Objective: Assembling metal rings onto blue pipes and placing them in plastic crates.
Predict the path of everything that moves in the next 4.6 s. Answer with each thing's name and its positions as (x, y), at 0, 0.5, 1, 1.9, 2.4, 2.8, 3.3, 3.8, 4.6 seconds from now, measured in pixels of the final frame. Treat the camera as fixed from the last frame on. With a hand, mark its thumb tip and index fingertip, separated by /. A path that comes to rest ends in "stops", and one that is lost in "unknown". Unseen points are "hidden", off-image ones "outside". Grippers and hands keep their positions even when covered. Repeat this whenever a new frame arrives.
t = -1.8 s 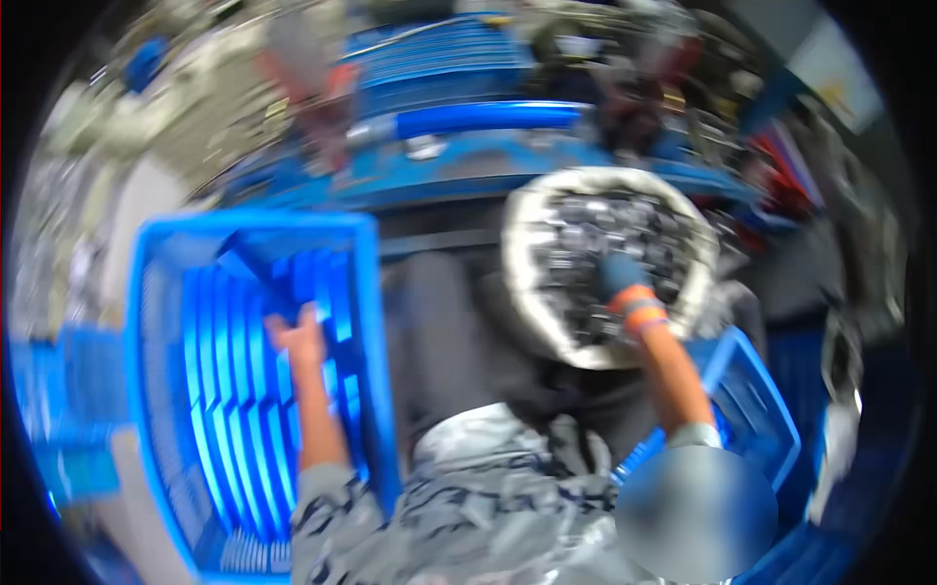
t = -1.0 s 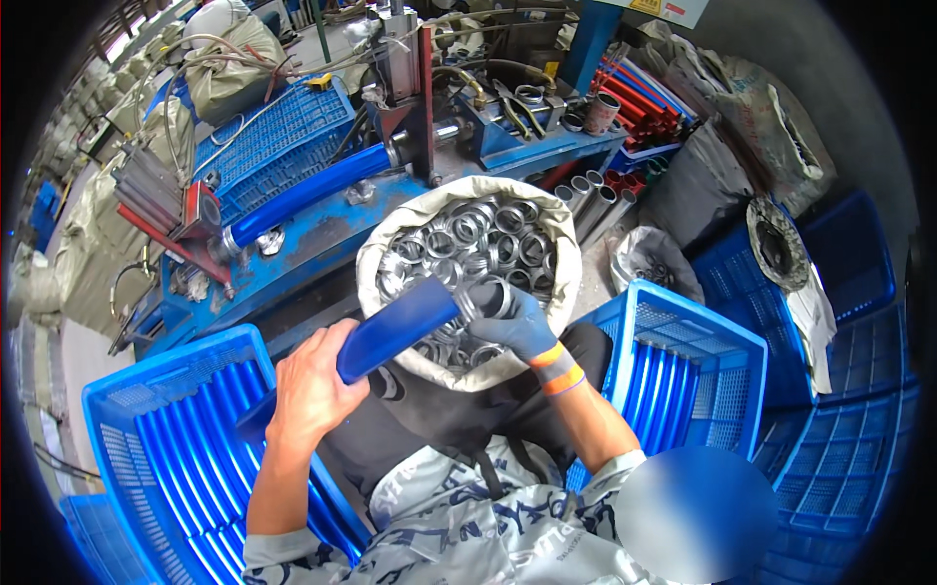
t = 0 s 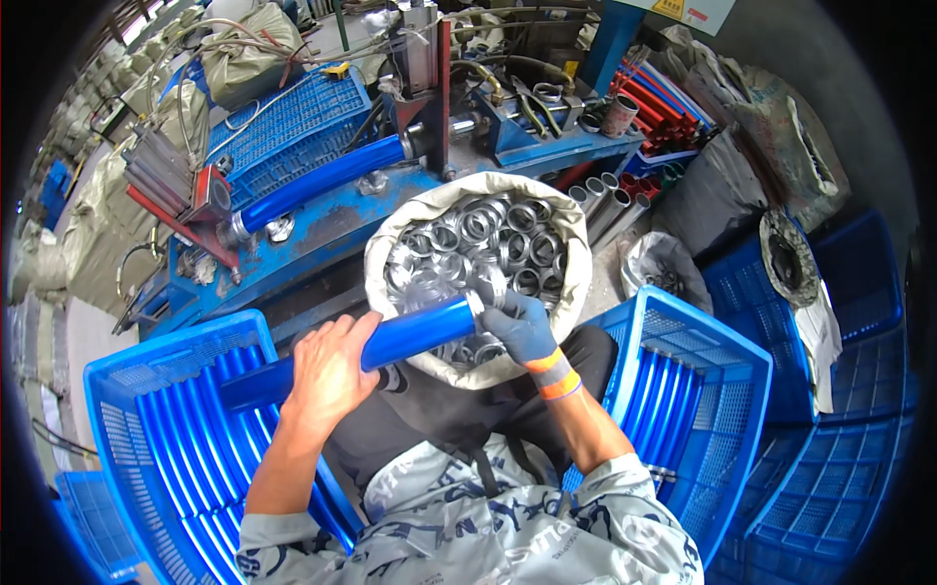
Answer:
blue metal pipe: (321, 180) (321, 180) (321, 180) (340, 191) (633, 119) (753, 380) (624, 408) hidden hidden
blue metal pipe: (356, 351) (313, 345) (324, 348) (250, 326) (282, 174) (329, 179) stops
silver metal ring: (476, 307) (159, 354) (186, 379) (173, 392) (192, 229) (245, 222) stops
silver metal ring: (493, 291) (499, 293) (466, 316) (316, 245) (365, 113) (413, 137) hidden hidden (401, 148)
left hand: (362, 369)/(372, 323) (236, 351)/(262, 323) (270, 363)/(287, 337) (234, 362)/(249, 339) (292, 181)/(295, 185) (312, 178)/(320, 183) (235, 244)/(248, 246) (245, 435)/(238, 443) (274, 451)/(256, 466)
right hand: (482, 313)/(468, 296) (518, 306)/(488, 274) (462, 346)/(459, 282) (349, 170)/(345, 132) (607, 146)/(567, 121) (723, 401)/(737, 388) (613, 428)/(639, 422) (649, 332)/(655, 311) (490, 319)/(496, 300)

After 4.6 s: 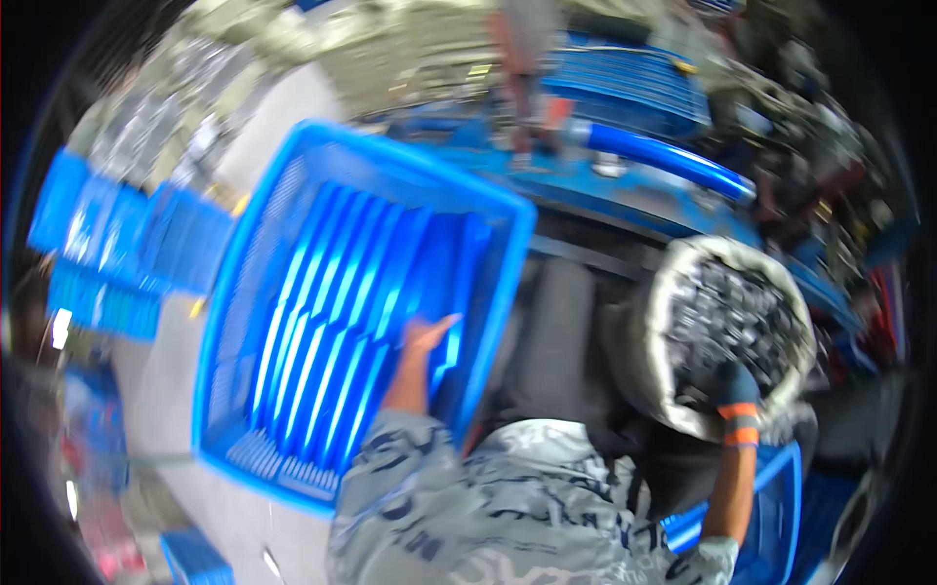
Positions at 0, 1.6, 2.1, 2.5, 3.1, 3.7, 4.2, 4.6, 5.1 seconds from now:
blue metal pipe: (669, 158) (669, 158) (669, 158) (669, 158) (669, 158) (660, 149) (823, 125) (831, 486) (711, 519)
blue metal pipe: (433, 300) (638, 345) (613, 240) (603, 305) (608, 297) (553, 245) (631, 173) (638, 153) (630, 141)
silver metal ring: (580, 132) (580, 132) (580, 132) (580, 132) (580, 132) (571, 124) (816, 277) hidden (765, 483)
silver metal ring: (748, 190) (748, 190) (748, 190) (748, 190) (748, 190) (735, 181) (770, 379) (745, 527) hidden
silver metal ring: hidden (755, 389) (660, 114) (488, 229) (491, 239) (431, 230) (519, 134) (547, 128) (537, 122)
silver metal ring: hidden hidden hidden (717, 340) (716, 343) (698, 261) (747, 211) (726, 184) hidden
left hand: (417, 326)/(383, 325) (577, 350)/(618, 309) (603, 337)/(597, 281) (576, 297)/(580, 267) (586, 292)/(587, 270) (488, 242)/(515, 235) (612, 163)/(601, 165) (637, 139)/(626, 160) (553, 146)/(548, 149)
right hand: (692, 360)/(704, 349) (722, 398)/(738, 351) (689, 368)/(692, 354) (711, 356)/(708, 349) (706, 363)/(717, 320) (675, 156)/(684, 127) (810, 246)/(840, 201) (788, 516)/(814, 516) (688, 531)/(708, 539)

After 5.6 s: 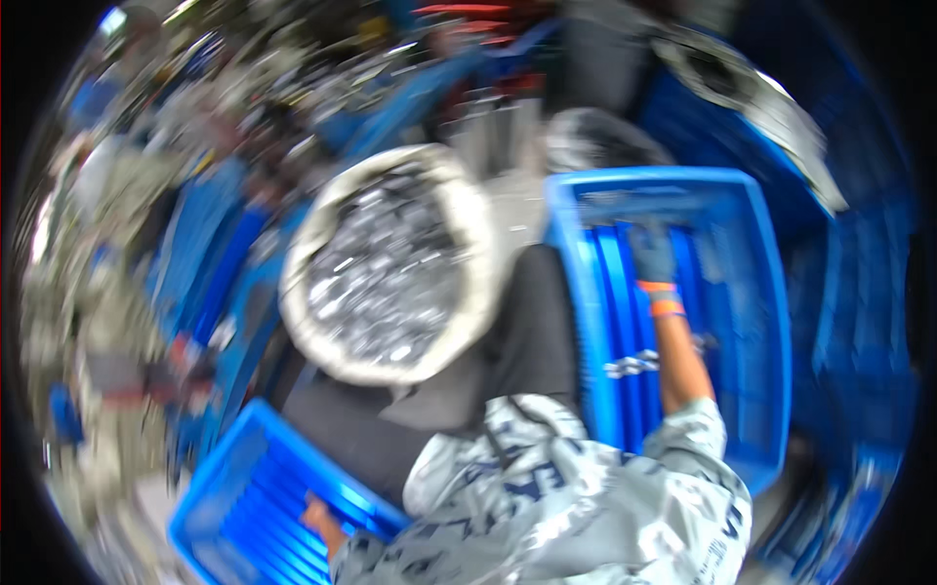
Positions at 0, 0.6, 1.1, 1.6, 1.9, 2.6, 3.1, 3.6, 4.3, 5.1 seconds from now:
blue metal pipe: hidden (293, 493) (214, 412) (309, 422) (310, 427) (304, 417) (268, 454) (287, 440) (280, 437) (247, 446)
silver metal ring: (194, 359) (194, 359) (194, 359) (194, 359) (194, 359) (194, 359) (194, 359) (194, 359) (194, 359) (173, 356)
silver metal ring: hidden hidden hidden (376, 322) (373, 331) (338, 308) (208, 525) (233, 518) (228, 512) (226, 525)
silver metal ring: hidden hidden hidden hidden hidden hidden (405, 300) (368, 341) (348, 346) (245, 370)
left hand: (314, 482)/(321, 494) (329, 498)/(331, 507) (263, 452)/(228, 444) (309, 467)/(282, 428) (310, 469)/(284, 432) (320, 459)/(287, 432) (266, 468)/(257, 441) (285, 447)/(285, 423) (284, 442)/(281, 421) (244, 460)/(251, 436)
right hand: (636, 238)/(647, 221) (384, 339)/(368, 329) (403, 319)/(401, 312) (399, 343)/(375, 294) (395, 367)/(363, 286) (396, 311)/(382, 292) (405, 303)/(409, 309) (375, 359)/(356, 320) (358, 372)/(332, 325) (223, 267)/(204, 257)

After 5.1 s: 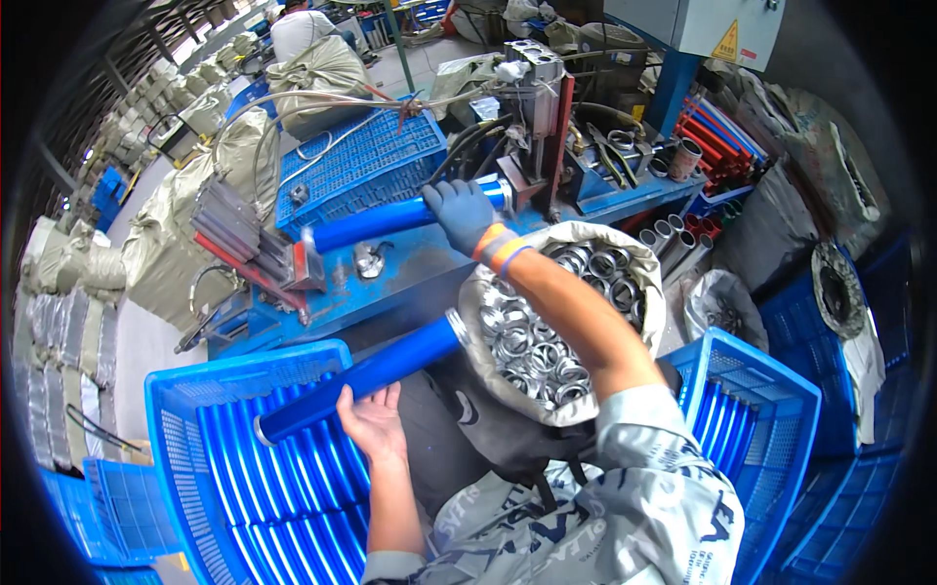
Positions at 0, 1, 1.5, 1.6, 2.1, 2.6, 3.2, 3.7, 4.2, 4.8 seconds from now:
blue metal pipe: (406, 215) (746, 422) (730, 447) (715, 441) hidden hidden hidden hidden hidden hidden
blue metal pipe: (360, 380) (365, 210) (407, 220) stops
blue metal pipe: hidden hidden hidden hidden hidden (348, 453) (439, 377) (462, 411) (471, 405) (433, 403)
silver metal ring: (309, 241) (692, 371) (751, 391) (735, 386) hidden hidden hidden hidden hidden hidden
silver metal ring: (262, 430) (307, 297) (326, 257) stops
silver metal ring: (458, 326) (454, 170) (472, 180) (476, 181) (492, 191) stops
silver metal ring: hidden hidden hidden hidden hidden hidden (569, 353) (584, 373) (579, 364) (324, 438)
silver metal ring: hidden hidden hidden hidden hidden hidden hidden (587, 360) (586, 350) (567, 368)
left hand: (342, 389)/(356, 370) (354, 218)/(365, 219) (320, 361)/(316, 357) (316, 395)/(309, 395) (376, 474)/(359, 483) (371, 461)/(357, 471) (411, 419)/(397, 383) (431, 439)/(436, 403) (450, 435)/(445, 395) (413, 411)/(407, 377)
right hand: (441, 213)/(430, 191) (725, 444)/(746, 425) (719, 458)/(727, 461) (711, 447)/(715, 455) (696, 340)/(695, 320) (536, 362)/(535, 338) (581, 356)/(568, 343) (578, 394)/(573, 345) (582, 372)/(585, 339) (580, 400)/(568, 330)

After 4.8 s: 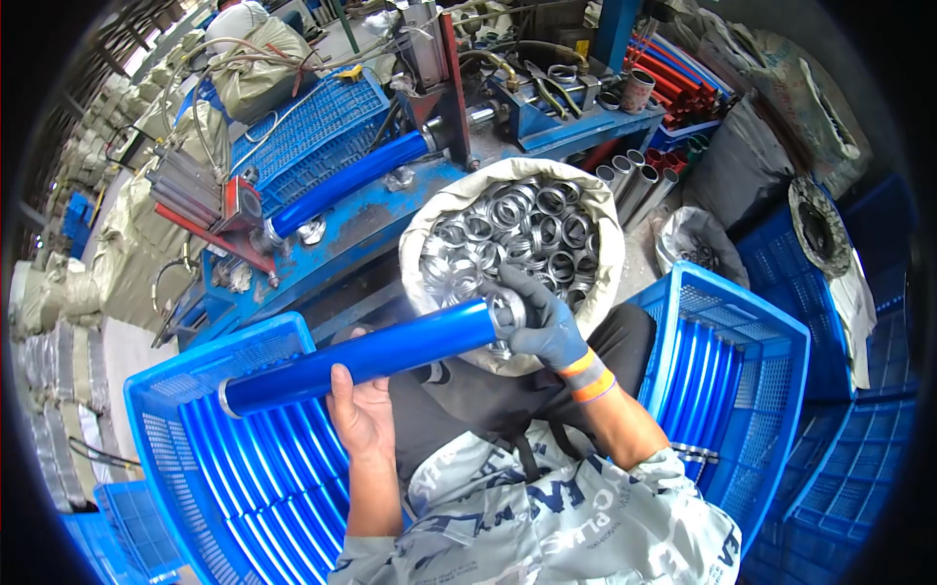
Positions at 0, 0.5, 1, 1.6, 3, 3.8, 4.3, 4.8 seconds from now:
blue metal pipe: (348, 180) (348, 180) (334, 193) (531, 27) (635, 375) hidden hidden hidden
blue metal pipe: (359, 360) (347, 356) (293, 377) (352, 254) (343, 186) stops
blue metal pipe: hidden hidden hidden hidden hidden hidden (271, 584) (278, 540)
silver metal ring: (271, 230) (271, 230) (261, 244) hidden (652, 307) hidden hidden hidden
silver metal ring: (429, 139) (429, 139) (410, 147) hidden hidden hidden hidden hidden
silver metal ring: (227, 398) (220, 396) (197, 426) (238, 298) hidden (262, 240) stops
silver metal ring: (504, 312) (475, 309) (372, 317) (464, 212) hidden (421, 143) stops
left hand: (337, 369)/(336, 336) (337, 360)/(341, 335) (260, 397)/(277, 369) (334, 258)/(343, 253) (270, 320)/(271, 319) (346, 441)/(327, 447) (266, 552)/(255, 568) (297, 519)/(276, 520)
right hand: (514, 344)/(501, 270) (473, 339)/(463, 280) (360, 184)/(344, 154) (544, 151)/(562, 89) (627, 402)/(653, 389) (584, 293)/(580, 271) (503, 309)/(496, 282) (532, 287)/(533, 274)

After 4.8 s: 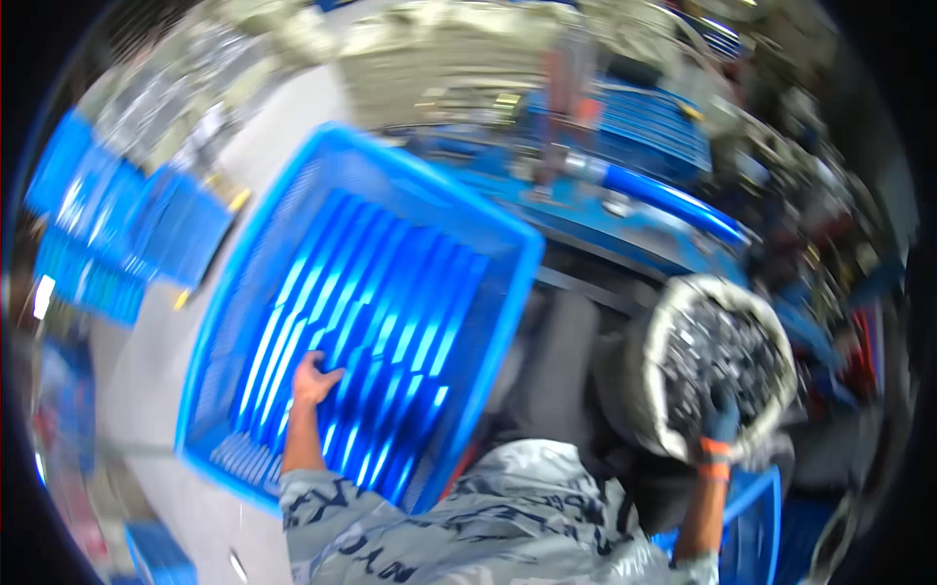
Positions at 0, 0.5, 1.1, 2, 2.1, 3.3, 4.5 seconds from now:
blue metal pipe: (674, 202) (674, 202) (674, 202) (674, 202) (674, 202) (645, 192) (731, 567)
blue metal pipe: (305, 373) (646, 371) (645, 375) (616, 341) (622, 341) (579, 283) (650, 179)
silver metal ring: (594, 170) (594, 170) (594, 170) (594, 170) (594, 170) (572, 167) hidden
silver metal ring: hidden (731, 401) (719, 406) (499, 283) (504, 286) (439, 272) hidden
silver metal ring: hidden hidden hidden (690, 362) (693, 365) (700, 293) (713, 202)
left hand: (343, 375)/(320, 356) (601, 382)/(633, 345) (597, 384)/(635, 351) (543, 311)/(559, 302) (550, 312)/(566, 305) (508, 282)/(524, 272) (629, 163)/(627, 174)
right hand: (710, 392)/(716, 384) (726, 416)/(726, 371) (694, 429)/(717, 373) (696, 374)/(689, 359) (699, 380)/(693, 362) (684, 224)/(700, 196) (713, 584)/outside

